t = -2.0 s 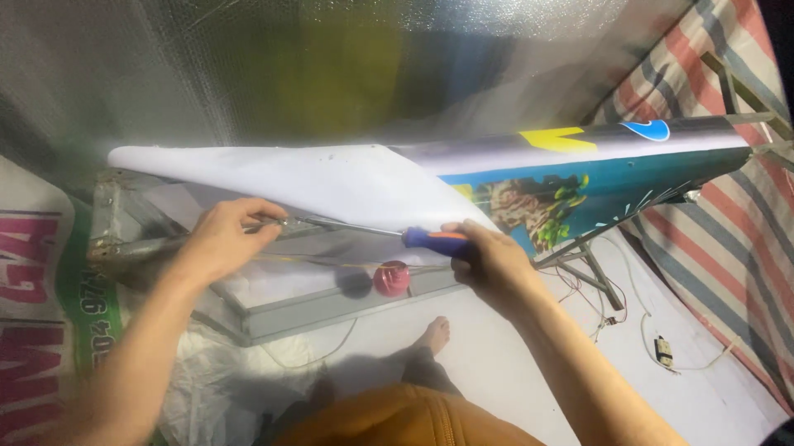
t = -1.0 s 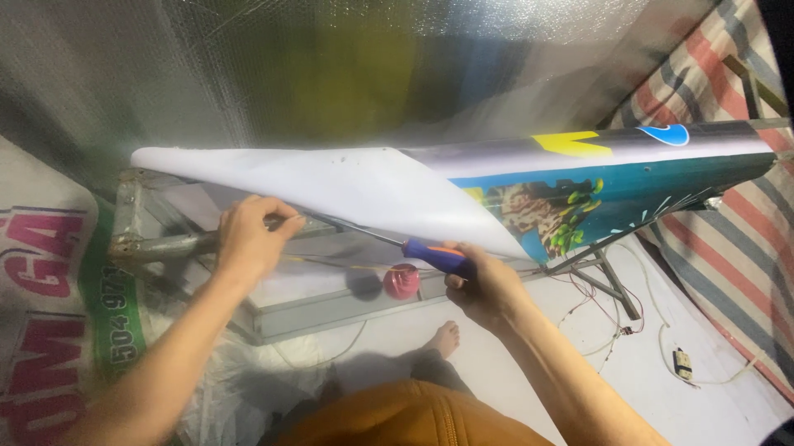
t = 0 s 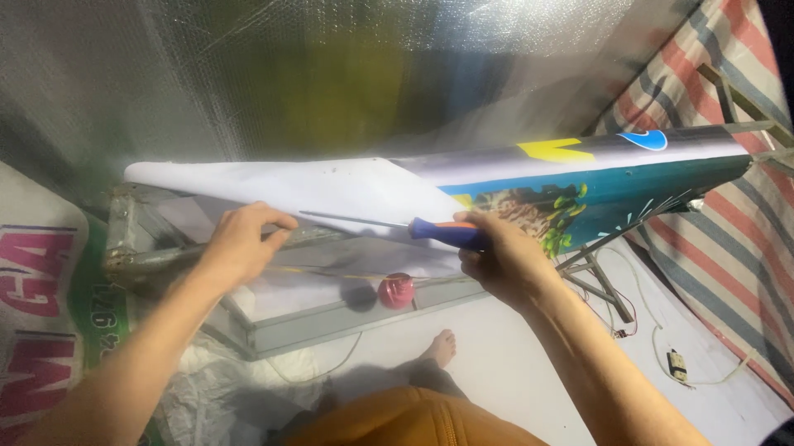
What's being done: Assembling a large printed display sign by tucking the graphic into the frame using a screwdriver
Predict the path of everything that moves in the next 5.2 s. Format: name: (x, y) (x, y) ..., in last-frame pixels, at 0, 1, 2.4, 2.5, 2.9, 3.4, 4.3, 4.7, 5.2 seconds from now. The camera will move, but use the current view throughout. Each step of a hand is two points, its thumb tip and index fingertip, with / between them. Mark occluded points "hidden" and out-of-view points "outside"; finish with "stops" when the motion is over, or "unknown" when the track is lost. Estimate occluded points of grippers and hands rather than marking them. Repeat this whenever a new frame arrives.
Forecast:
blue and orange screwdriver: (418, 229) (421, 229) (418, 231) (417, 230) (416, 228) (414, 227) (409, 225) (411, 232) (421, 249)
right hand: (464, 212)/(463, 222) (464, 213)/(467, 223) (462, 211)/(464, 223) (463, 212)/(463, 222) (460, 210)/(458, 220) (458, 205)/(459, 217) (460, 202)/(451, 213) (444, 215)/(451, 219) (463, 230)/(463, 241)

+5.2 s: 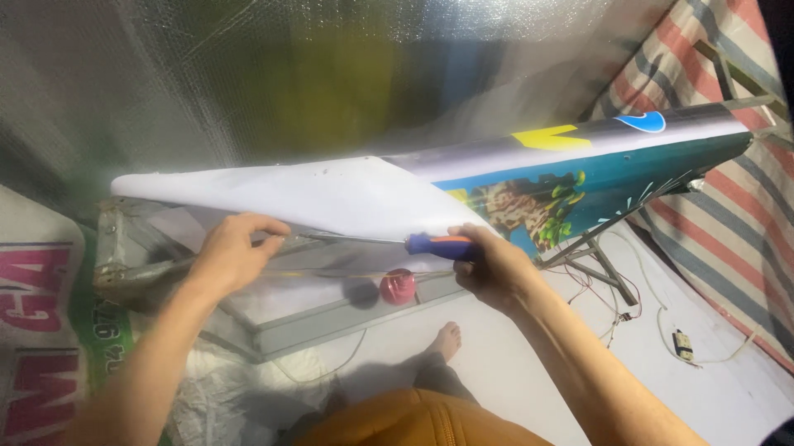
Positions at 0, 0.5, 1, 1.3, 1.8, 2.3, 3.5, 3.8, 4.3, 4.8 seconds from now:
right hand: (457, 223)/(458, 234) (459, 236)/(451, 241) (457, 237)/(447, 241) (454, 240)/(444, 243) (457, 240)/(447, 244) (455, 237)/(446, 241) (452, 245)/(443, 249) stops

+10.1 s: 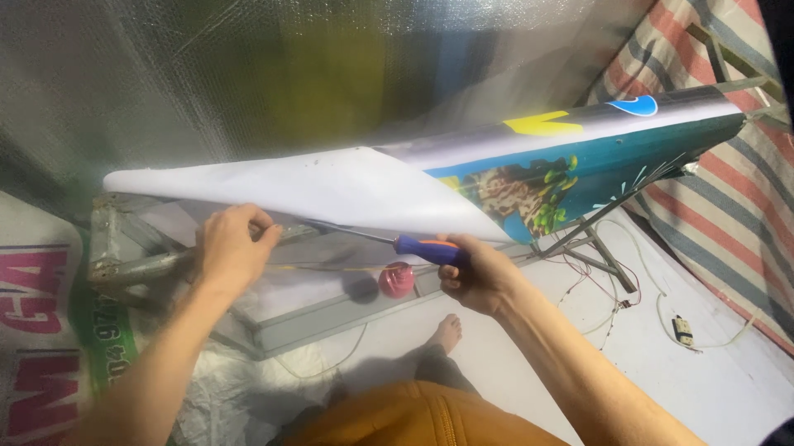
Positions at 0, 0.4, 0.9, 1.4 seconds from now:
blue and orange screwdriver: (404, 244) (405, 218) (346, 166) (331, 171)
left hand: (273, 232)/(271, 230) (269, 236)/(268, 226) (273, 248)/(266, 224) (277, 248)/(271, 230)
right hand: (450, 236)/(439, 241) (450, 190)/(450, 207) (368, 104)/(365, 128) (348, 104)/(355, 139)

